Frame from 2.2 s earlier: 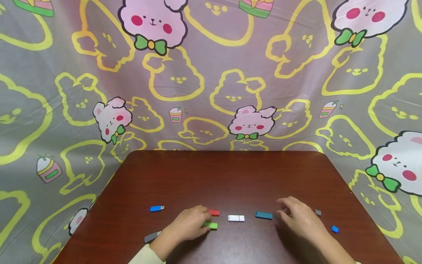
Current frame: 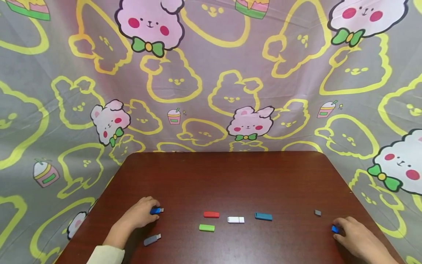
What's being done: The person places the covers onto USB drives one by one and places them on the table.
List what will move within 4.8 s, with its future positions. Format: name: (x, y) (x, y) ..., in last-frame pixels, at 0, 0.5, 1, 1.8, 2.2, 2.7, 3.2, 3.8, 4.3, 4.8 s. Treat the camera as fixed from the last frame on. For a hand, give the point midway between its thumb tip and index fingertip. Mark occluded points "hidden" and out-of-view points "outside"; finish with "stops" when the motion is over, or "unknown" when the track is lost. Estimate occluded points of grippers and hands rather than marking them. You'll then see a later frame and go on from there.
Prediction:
blue USB drive: (156, 210) (156, 211) (157, 210) (170, 207) (179, 207) (190, 210) (199, 212) (210, 213) (217, 214) (226, 216)
blue USB cap: (335, 230) (335, 229) (336, 229) (324, 220) (317, 219) (308, 218) (298, 218) (284, 216) (270, 216) (259, 218)
left hand: (158, 214) (157, 214) (157, 213) (170, 211) (180, 209) (191, 213) (199, 215) (209, 216) (216, 217) (225, 220)
right hand: (335, 235) (334, 232) (335, 231) (322, 223) (314, 220) (306, 221) (297, 221) (282, 218) (269, 219) (259, 220)

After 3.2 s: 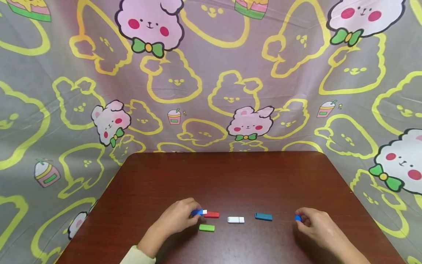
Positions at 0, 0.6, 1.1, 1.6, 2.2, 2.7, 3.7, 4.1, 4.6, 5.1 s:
blue USB drive: (199, 212) (210, 213) (217, 214) (226, 216) (233, 219) (238, 220) (239, 219) (238, 220) (238, 222) (238, 226)
blue USB cap: (298, 218) (284, 216) (270, 216) (259, 218) (250, 220) (248, 220) (246, 220) (244, 220) (243, 222) (243, 226)
left hand: (199, 215) (209, 216) (216, 217) (225, 220) (232, 222) (234, 222) (239, 221) (237, 221) (236, 226) (235, 227)
right hand: (297, 221) (282, 218) (269, 219) (259, 220) (249, 222) (246, 223) (244, 223) (241, 222) (240, 225) (244, 230)

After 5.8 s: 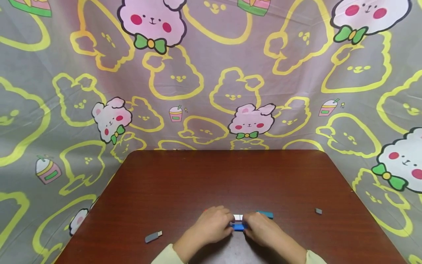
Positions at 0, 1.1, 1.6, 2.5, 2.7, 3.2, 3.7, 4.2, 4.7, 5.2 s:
gray USB drive: (153, 237) hidden hidden (152, 236) (150, 235) (150, 234) (151, 234) (156, 232) (164, 224) (177, 219)
gray USB cap: (318, 211) (318, 211) (318, 211) (318, 211) (318, 211) (319, 210) (319, 210) (319, 211) (319, 207) (308, 206)
left hand: (232, 228) (187, 219) (173, 224) (154, 230) (152, 233) (148, 237) (150, 238) (153, 237) (164, 227) (177, 223)
right hand: (245, 230) (261, 220) (275, 217) (310, 214) (316, 214) (319, 214) (317, 213) (319, 214) (317, 210) (305, 209)

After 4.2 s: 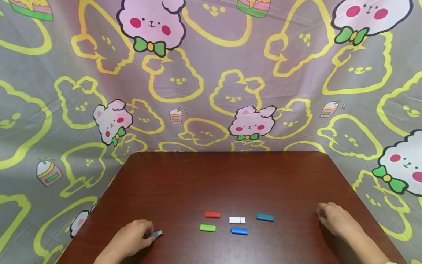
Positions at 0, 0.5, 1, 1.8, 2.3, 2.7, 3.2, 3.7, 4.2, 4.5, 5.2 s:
gray USB drive: (155, 235) (164, 226) (176, 222) (192, 218) (202, 217) (206, 216) (215, 217) (224, 219) (232, 220) (234, 220) (236, 220)
gray USB cap: (320, 214) (320, 211) (309, 210) (293, 213) (284, 215) (279, 217) (269, 220) (257, 221) (251, 221) (248, 221) (246, 221)
left hand: (152, 240) (164, 230) (176, 225) (192, 221) (201, 220) (205, 220) (214, 221) (224, 222) (231, 223) (232, 223) (236, 222)
right hand: (320, 218) (319, 214) (307, 212) (292, 215) (284, 217) (279, 219) (269, 222) (257, 223) (250, 224) (247, 225) (245, 225)

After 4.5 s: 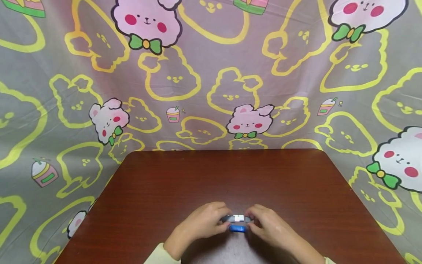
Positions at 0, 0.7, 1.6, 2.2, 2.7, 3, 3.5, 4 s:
gray USB drive: (232, 219) (235, 218) (236, 218) (237, 220) (241, 221) (250, 223) (261, 227) (263, 228)
gray USB cap: (247, 219) (245, 219) (243, 218) (242, 220) (247, 222) (258, 223) (269, 227) (270, 228)
left hand: (231, 221) (234, 220) (235, 221) (236, 222) (241, 223) (238, 218) (222, 216) (211, 213)
right hand: (246, 222) (243, 223) (240, 222) (241, 221) (244, 224) (257, 225) (268, 229) (270, 231)

